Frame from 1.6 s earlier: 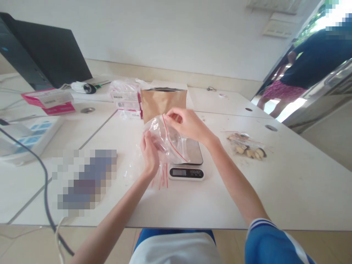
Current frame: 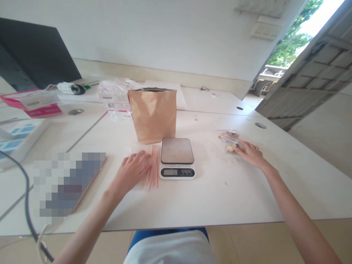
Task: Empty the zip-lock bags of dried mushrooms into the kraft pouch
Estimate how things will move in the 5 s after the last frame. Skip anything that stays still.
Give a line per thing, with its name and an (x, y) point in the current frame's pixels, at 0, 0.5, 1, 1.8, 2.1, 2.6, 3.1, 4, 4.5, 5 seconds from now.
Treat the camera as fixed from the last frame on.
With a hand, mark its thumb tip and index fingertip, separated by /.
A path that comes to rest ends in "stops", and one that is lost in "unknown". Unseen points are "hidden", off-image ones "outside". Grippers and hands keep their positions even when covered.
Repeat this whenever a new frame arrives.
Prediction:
clear zip-lock bag: (144, 167) (124, 167) stops
clear zip-lock bag: (238, 150) (238, 150) (227, 156) (175, 185) (175, 192) (178, 167) (175, 173) (165, 161) (158, 146) (154, 144)
handful of dried mushrooms: hidden hidden hidden hidden hidden hidden hidden (167, 160) (169, 145) (162, 128)
left hand: (148, 163)/(150, 157) (141, 161)/(146, 161) (171, 179)/(174, 183) (180, 168)/(179, 184) (177, 168)/(178, 185) (163, 167)/(158, 184) (159, 168)/(175, 160) (157, 155)/(165, 156) (148, 141)/(157, 144) unknown

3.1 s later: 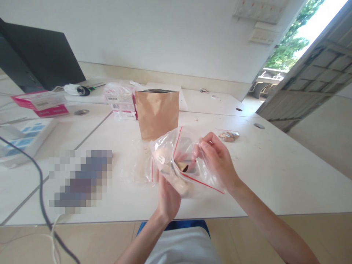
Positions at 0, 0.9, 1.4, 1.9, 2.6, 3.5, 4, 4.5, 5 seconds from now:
clear zip-lock bag: (183, 161) (171, 155) (163, 142) (158, 140) (154, 139) (156, 140) (156, 139) (165, 144) (141, 154)
handful of dried mushrooms: hidden (171, 156) (173, 142) (166, 126) (167, 82) hidden hidden hidden hidden
handful of dried mushrooms: hidden hidden (164, 156) (158, 155) (151, 153) (153, 154) (156, 156) (162, 150) (169, 144)
left hand: (165, 162)/(179, 156) (162, 151)/(169, 153) (154, 139)/(161, 141) unknown
right hand: (200, 141)/(204, 149) (168, 171)/(161, 149) (164, 148)/(161, 141) (165, 123)/(165, 118) (161, 82)/(162, 79) (149, 86)/(156, 98) (170, 146)/(163, 154) unknown

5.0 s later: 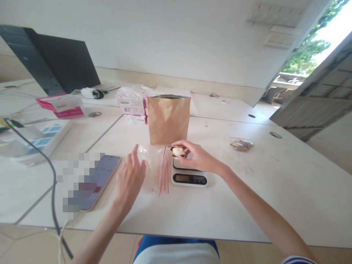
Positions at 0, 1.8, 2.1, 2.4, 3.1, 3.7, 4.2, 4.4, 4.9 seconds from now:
clear zip-lock bag: (241, 145) (236, 144) (217, 138) (197, 160) (174, 147) (174, 154) (171, 153) (168, 154) (169, 157)
left hand: (143, 160)/(140, 147) (161, 174)/(157, 154) (158, 174)/(157, 165) (182, 168)/(181, 155) (171, 148)/(174, 150) (171, 148)/(166, 163) unknown
right hand: (179, 158)/(172, 147) (232, 144)/(233, 142) (219, 133)/(214, 134) (199, 142)/(194, 145) (173, 150)/(181, 157) (182, 141)/(196, 146) (188, 128)/(195, 140) (183, 130)/(189, 140) (178, 154)/(169, 152)

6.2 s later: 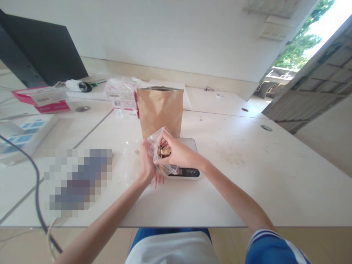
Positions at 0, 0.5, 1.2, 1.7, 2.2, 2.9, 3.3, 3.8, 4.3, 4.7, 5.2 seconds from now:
clear zip-lock bag: hidden hidden (156, 148) (159, 150) (164, 154) (162, 152) (161, 153) (160, 155) (164, 152) (157, 146) (144, 156)
handful of dried mushrooms: (164, 152) (167, 140) (181, 77) (172, 80) (167, 81) hidden hidden hidden hidden hidden hidden
right hand: (153, 163)/(160, 147) (156, 142)/(159, 135) (177, 73)/(178, 69) (168, 77)/(168, 73) (167, 82)/(163, 77) (155, 83)/(161, 86) (147, 88)/(159, 87) (155, 83)/(155, 83) (168, 127)/(171, 135) (168, 152)/(165, 145) (172, 155)/(169, 154)

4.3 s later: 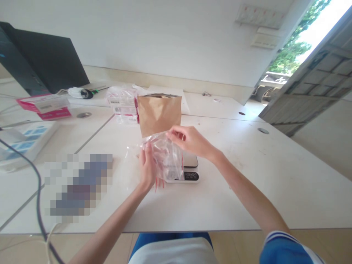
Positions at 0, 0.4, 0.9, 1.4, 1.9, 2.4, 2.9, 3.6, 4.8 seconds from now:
clear zip-lock bag: (163, 156) (156, 150) (144, 161) (142, 168) (145, 165) stops
dried mushroom piece: hidden hidden hidden hidden hidden hidden hidden (186, 128) (182, 147)
left hand: (150, 142)/(158, 144) (148, 135)/(151, 140) (138, 145)/(129, 140) (151, 167)/(154, 160) (148, 155)/(151, 158) (158, 94)/(159, 92) (162, 95)/(160, 101) (185, 127)/(183, 130) (163, 92)/(163, 95)
right hand: (166, 132)/(169, 139) (166, 156)/(164, 149) (171, 159)/(168, 158) (164, 168)/(162, 157) (206, 144)/(201, 143) (211, 149)/(208, 149) stops

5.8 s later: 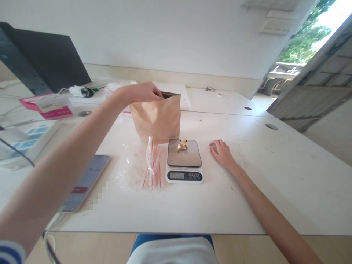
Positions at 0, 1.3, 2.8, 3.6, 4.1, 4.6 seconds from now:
dried mushroom piece: hidden hidden hidden hidden (188, 109) (192, 160)
left hand: (164, 105)/(164, 105) (179, 131)/(181, 128) unknown
right hand: (212, 147)/(210, 146) (211, 147)/(210, 147) (211, 147)/(210, 147) (211, 147)/(210, 147) (210, 145)/(206, 143) (195, 156)/(194, 151)

